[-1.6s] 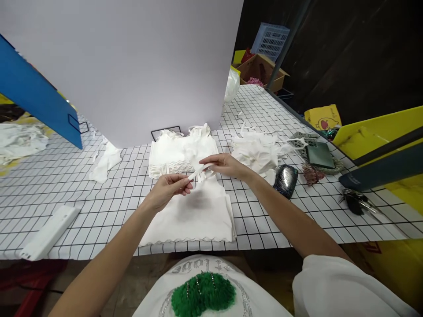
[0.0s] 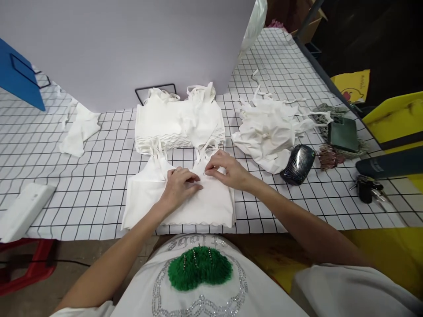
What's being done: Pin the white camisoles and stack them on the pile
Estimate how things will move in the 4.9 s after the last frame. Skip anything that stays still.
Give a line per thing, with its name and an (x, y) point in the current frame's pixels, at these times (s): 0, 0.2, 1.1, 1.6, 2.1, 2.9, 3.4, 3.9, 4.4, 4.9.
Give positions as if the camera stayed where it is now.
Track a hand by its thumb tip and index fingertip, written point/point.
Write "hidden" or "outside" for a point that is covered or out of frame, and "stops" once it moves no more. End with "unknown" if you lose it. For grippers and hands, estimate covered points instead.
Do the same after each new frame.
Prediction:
right hand: (206, 171)/(208, 175) (204, 176)/(206, 180) (200, 179)/(202, 184) (201, 180)/(203, 185) (201, 182)/(203, 186) (202, 180)/(203, 185) (202, 181)/(202, 186) (202, 181)/(202, 186) stops

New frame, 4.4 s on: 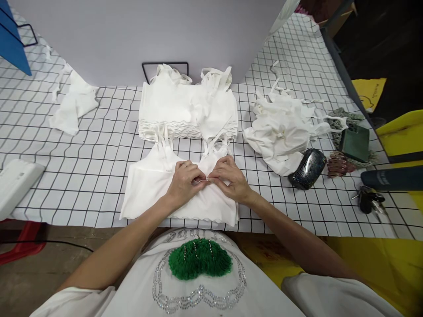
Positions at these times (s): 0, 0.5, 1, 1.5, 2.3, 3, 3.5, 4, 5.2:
white camisole: (184, 198) (184, 198) (187, 198) (190, 197) (185, 198) (180, 204) (179, 207) (185, 199) (181, 227)
white camisole: (188, 104) (188, 104) (188, 104) (188, 104) (188, 104) (188, 104) (188, 104) (183, 109) (209, 123)
left hand: (210, 178)/(202, 182) (209, 178)/(202, 183) (210, 180)/(207, 181) (208, 179)/(204, 175) (142, 185)/(128, 182) (140, 180)/(134, 186) (139, 184)/(139, 187) (139, 183)/(140, 188) (164, 125)/(166, 129)
right hand: (210, 177)/(209, 181) (212, 178)/(209, 185) (216, 173)/(217, 179) (215, 121)/(216, 129) (232, 190)/(238, 191) (220, 197)/(230, 184) (218, 194)/(228, 193) (199, 97)/(200, 99) (229, 110)/(234, 80)

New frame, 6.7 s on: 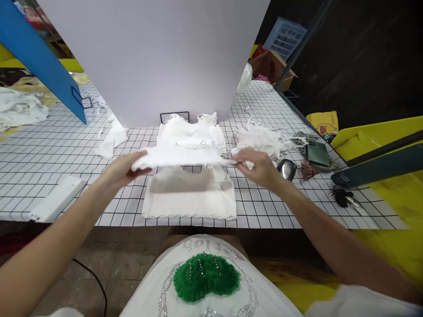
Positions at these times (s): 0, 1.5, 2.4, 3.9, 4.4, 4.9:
white camisole: (185, 158) (196, 193) (190, 207) stops
white camisole: (259, 143) (265, 146) (274, 100) (177, 119) (165, 143) (167, 138)
left hand: (149, 153)/(148, 154) (167, 190)/(162, 169) (275, 67)/(261, 54) (147, 69)/(148, 88) (169, 106)/(174, 114) (162, 99)/(173, 114)
right hand: (233, 162)/(225, 162) (260, 155)/(255, 152) outside/(276, 5) (215, 84)/(214, 91) (181, 125)/(183, 128) (179, 103)/(180, 110)

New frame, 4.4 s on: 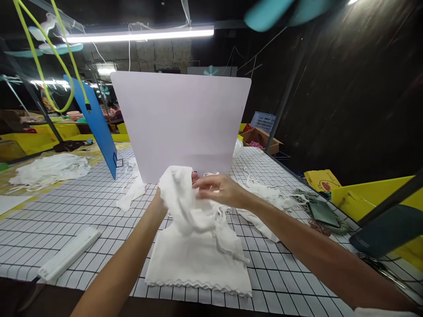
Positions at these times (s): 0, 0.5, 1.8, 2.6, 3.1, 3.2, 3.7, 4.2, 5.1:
white camisole: (186, 201) (186, 196) (199, 179) (216, 204) (204, 187) (200, 189) (194, 207) (195, 180) (207, 138)
left hand: (188, 175)/(190, 179) (184, 171)/(189, 179) (186, 132)/(185, 135) (205, 160)/(198, 164) (196, 168)/(202, 167) (198, 160)/(200, 163) (210, 158)/(200, 161) (180, 180)/(174, 175) (168, 130)/(167, 120)
right hand: (196, 189)/(196, 189) (195, 174)/(194, 176) (219, 147)/(222, 145) (214, 159)/(202, 149) (226, 159)/(219, 153) (223, 160)/(220, 165) (206, 170)/(212, 169) (228, 152)/(231, 154) (244, 132)/(246, 126)

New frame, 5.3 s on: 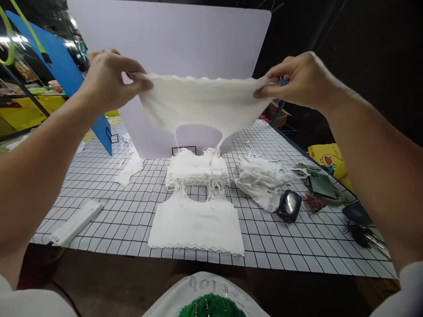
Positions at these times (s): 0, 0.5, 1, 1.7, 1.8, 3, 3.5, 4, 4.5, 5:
white camisole: (204, 104) (200, 127) (198, 180) (198, 221) (197, 222) (201, 226) (201, 227) (197, 224) stops
left hand: (152, 80)/(144, 72) (165, 109)/(161, 109) unknown
right hand: (255, 92)/(261, 82) (237, 115)/(244, 112) (240, 186)/(239, 189) (242, 244)/(236, 239) (238, 250)/(231, 231) (184, 185)/(190, 189) (181, 193)/(183, 194) (197, 203)/(204, 214) (194, 198)/(180, 202) (188, 193)/(181, 193)

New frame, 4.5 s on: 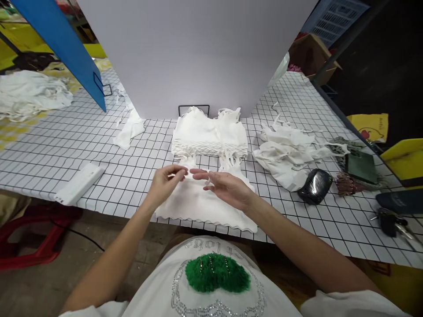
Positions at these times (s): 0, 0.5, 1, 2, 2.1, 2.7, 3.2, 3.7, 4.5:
left hand: (186, 168)/(187, 166) (197, 176)/(197, 167) (199, 181)/(197, 181) (192, 186)/(190, 185) (193, 186)/(191, 187) (193, 185)/(193, 187) (193, 185)/(193, 187) (194, 184)/(192, 189) (183, 182)/(181, 184)
right hand: (206, 173)/(189, 176) (200, 167)/(190, 165) (201, 172)/(200, 170) (195, 177)/(195, 179) (193, 178)/(194, 181) (192, 180)/(192, 184) (191, 181)/(192, 184) (194, 180)/(194, 187) (183, 140)/(192, 149)

